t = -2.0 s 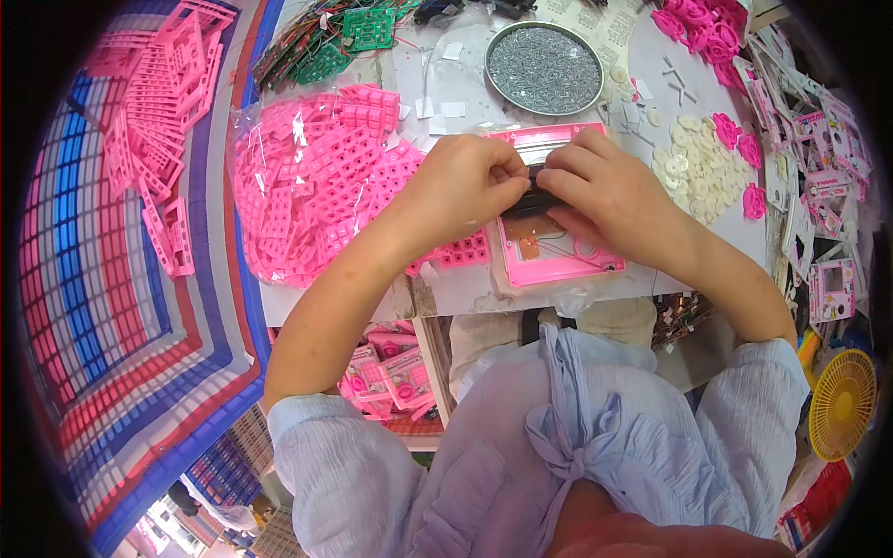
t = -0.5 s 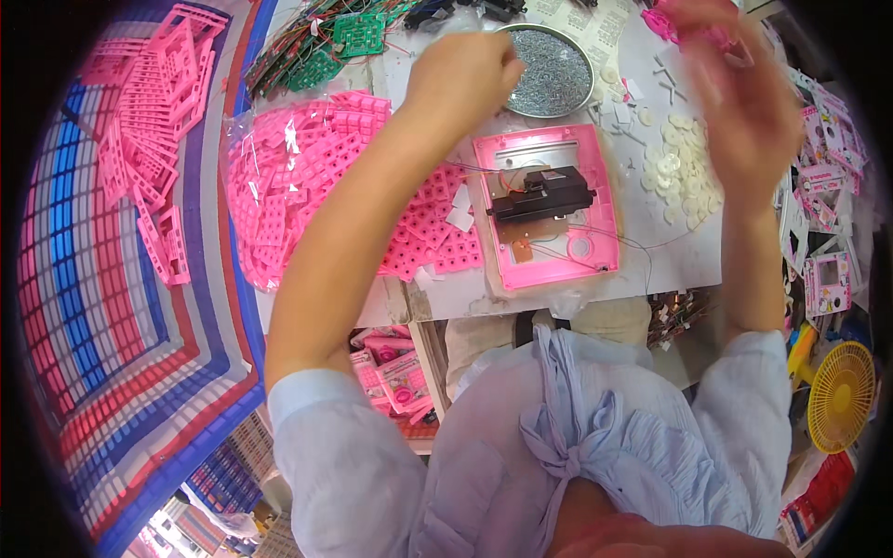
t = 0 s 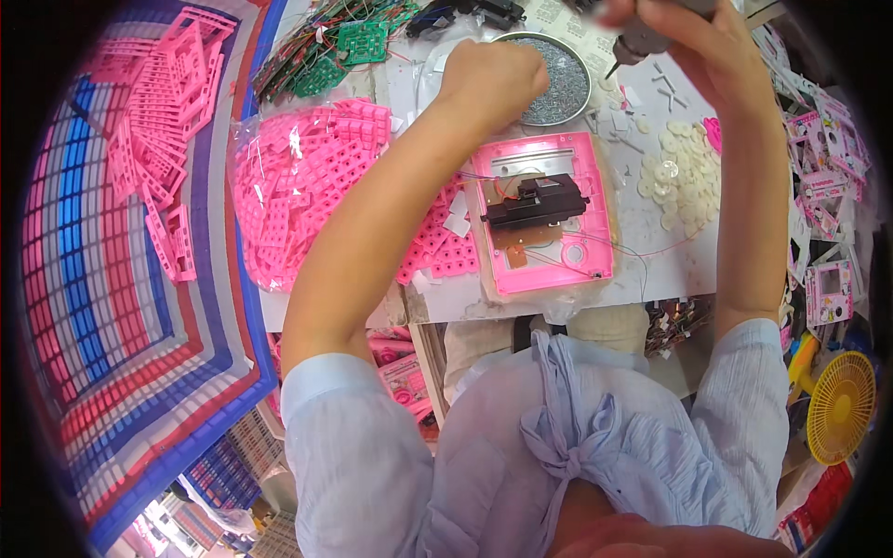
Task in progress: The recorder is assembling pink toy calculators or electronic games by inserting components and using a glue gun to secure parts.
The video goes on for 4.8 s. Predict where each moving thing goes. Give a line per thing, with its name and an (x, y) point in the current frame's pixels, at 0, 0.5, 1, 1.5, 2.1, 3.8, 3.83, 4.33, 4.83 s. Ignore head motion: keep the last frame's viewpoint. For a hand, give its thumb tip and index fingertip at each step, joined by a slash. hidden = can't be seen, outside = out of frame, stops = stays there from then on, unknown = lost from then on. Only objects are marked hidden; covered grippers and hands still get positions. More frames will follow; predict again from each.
black plastic mechanism: (536, 204) (543, 198) (540, 206) (534, 209) (545, 203) (531, 154) stops
grey electric screwdriver: (659, 25) (778, 234) (742, 162) (706, 182) (697, 31) (629, 53) (622, 52) (712, 66) (748, 87)
left hand: (539, 74)/(520, 78) (546, 244)/(546, 231) (536, 231)/(506, 187) (537, 236)/(517, 190) (536, 233)/(519, 196) (525, 66)/(512, 70) (530, 67)/(516, 71) (544, 226)/(542, 219) (543, 225)/(553, 210)
right hand: (642, 2)/outside (676, 267)/(667, 160) (589, 195)/(594, 130) (529, 195)/(547, 154) (553, 226)/(523, 135) (680, 86)/(597, 2) (657, 79)/outside (650, 95)/(623, 26) (660, 115)/(631, 24)

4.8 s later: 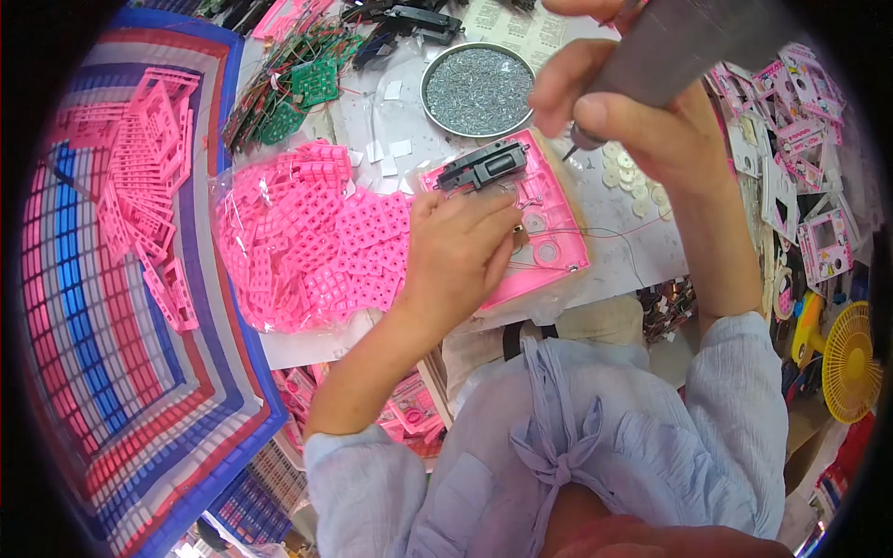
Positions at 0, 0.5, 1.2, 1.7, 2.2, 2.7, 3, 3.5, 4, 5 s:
pink toy housing with circuit board: (508, 220) (508, 220) (508, 220) (484, 248) (346, 430) hidden hidden hidden hidden hidden
black plastic mechanism: (483, 166) (483, 166) (495, 164) (444, 211) (333, 432) hidden hidden hidden hidden hidden
grey electric screwdriver: (677, 49) (707, 139) (570, 33) outside stops
magenta plastic dial: hidden hidden hidden hidden (607, 25) (539, 218) (543, 216) (534, 227) stops
pink plastic frame with cutouts: hidden hidden hidden hidden hidden hidden hidden hidden (164, 300) (507, 189)
left hand: (507, 235)/(513, 220) (526, 228)/(526, 221) (498, 187)/(490, 157) (434, 243)/(424, 199) (351, 430)/(327, 407) (546, 296)/(538, 241) (554, 295)/(547, 243) (176, 311)/(164, 330) (197, 301)/(183, 308) (454, 273)/(400, 215)
right hand: (579, 107)/(541, 16) (564, 216)/(532, 87) (476, 103)/(475, 75) outside (621, 31)/(631, 29) (544, 218)/(536, 203) (545, 214)/(539, 204) (619, 186)/(608, 171) (604, 188)/(589, 172) (578, 243)/(563, 200)

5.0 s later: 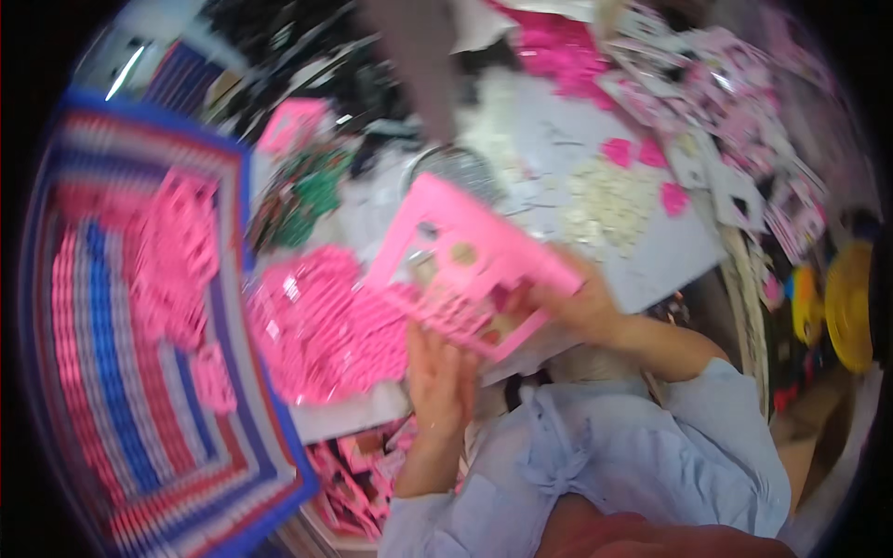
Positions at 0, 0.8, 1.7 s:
pink plastic frame with cutouts: (472, 268) (458, 280) (450, 238)
printed cartoon faceplate: hidden (672, 46) (443, 291)
left hand: (443, 339)/(397, 301) (436, 329)/(411, 292) (417, 321)/(388, 291)
right hand: (531, 298)/(515, 267) (707, 59)/(710, 52) (480, 300)/(461, 257)

